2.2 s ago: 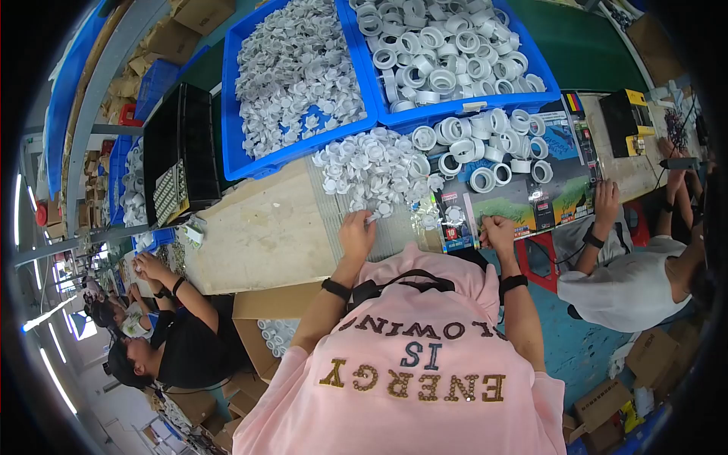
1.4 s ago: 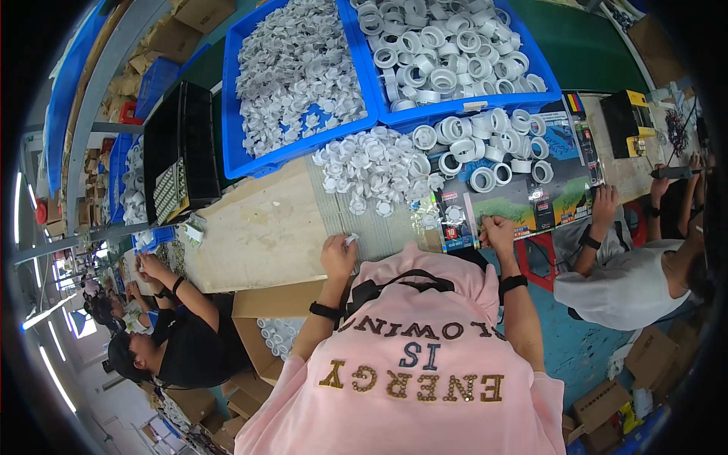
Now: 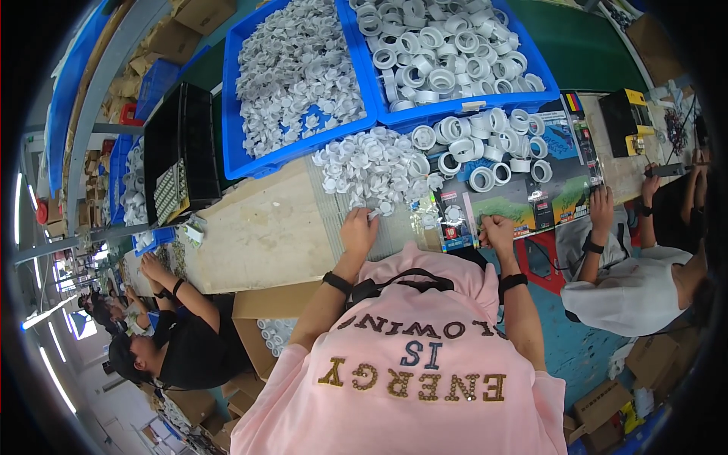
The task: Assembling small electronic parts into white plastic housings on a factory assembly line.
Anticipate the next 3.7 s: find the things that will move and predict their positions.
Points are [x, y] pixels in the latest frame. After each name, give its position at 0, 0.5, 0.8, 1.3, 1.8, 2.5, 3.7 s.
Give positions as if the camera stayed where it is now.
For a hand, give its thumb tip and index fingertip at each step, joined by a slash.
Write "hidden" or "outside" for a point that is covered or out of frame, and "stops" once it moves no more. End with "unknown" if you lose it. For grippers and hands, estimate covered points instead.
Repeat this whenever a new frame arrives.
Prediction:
left hand: [374, 216]/[369, 214] [376, 220]/[372, 212] [374, 217]/[374, 207] [386, 212]/[381, 204] [391, 216]/[385, 206] [393, 214]/[382, 209] [393, 216]/[387, 213]

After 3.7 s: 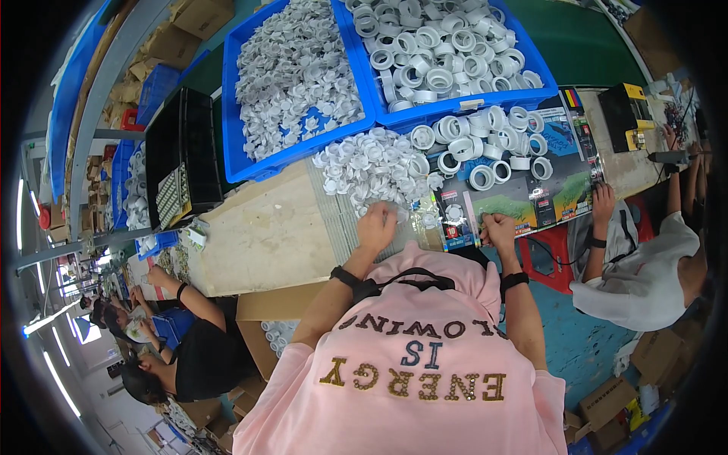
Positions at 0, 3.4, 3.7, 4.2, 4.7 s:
left hand: [393, 216]/[387, 213] [375, 224]/[366, 218] stops

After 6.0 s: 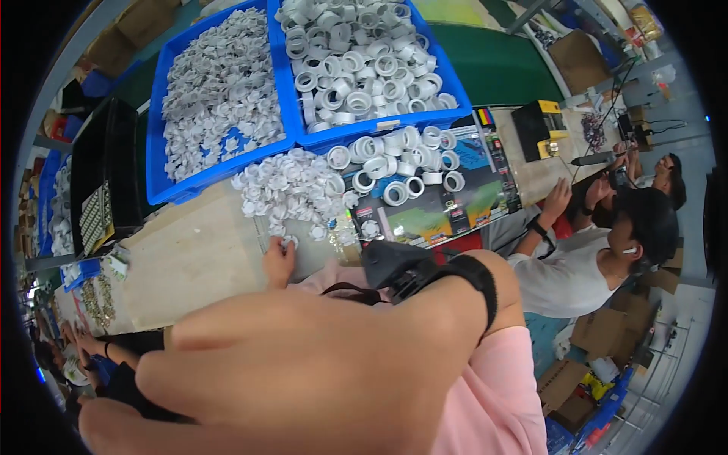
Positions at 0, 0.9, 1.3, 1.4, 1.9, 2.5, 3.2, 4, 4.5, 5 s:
small white flower-shaped plastic cap: [288, 241] [293, 241] [293, 236] [292, 247] [294, 244] [288, 244] [287, 247] [306, 239] stops
left hand: [292, 242]/[283, 243] [297, 242]/[288, 240] [296, 242]/[286, 243] [296, 243]/[286, 244] [299, 245]/[289, 244] [292, 246]/[284, 247] [292, 246]/[283, 249] [303, 231]/[303, 249] [300, 232]/[304, 248] [297, 235]/[304, 247]

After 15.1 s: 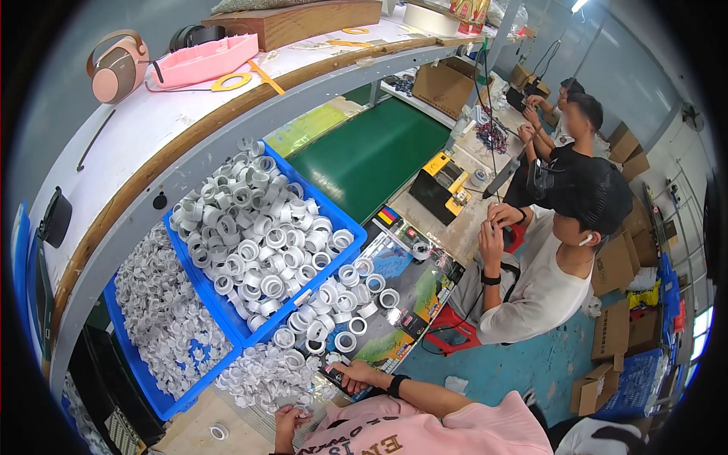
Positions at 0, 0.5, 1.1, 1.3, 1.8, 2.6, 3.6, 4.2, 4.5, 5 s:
small white flower-shaped plastic cap: [304, 412] [303, 411] [303, 412] [302, 412] [303, 412] [303, 411] [306, 432] [308, 413] [314, 412] hidden
round white housing with circuit board: [483, 235] [483, 235] [483, 235] [483, 235] [483, 235] [483, 235] hidden [353, 396] outside outside
left hand: [300, 410]/[300, 411] [299, 410]/[301, 411] [299, 410]/[301, 411] [299, 410]/[301, 410] [299, 410]/[301, 411] [299, 409]/[301, 410] [313, 429]/[314, 430] [302, 396]/[312, 406] [308, 396]/[322, 384] [295, 404]/[308, 391]

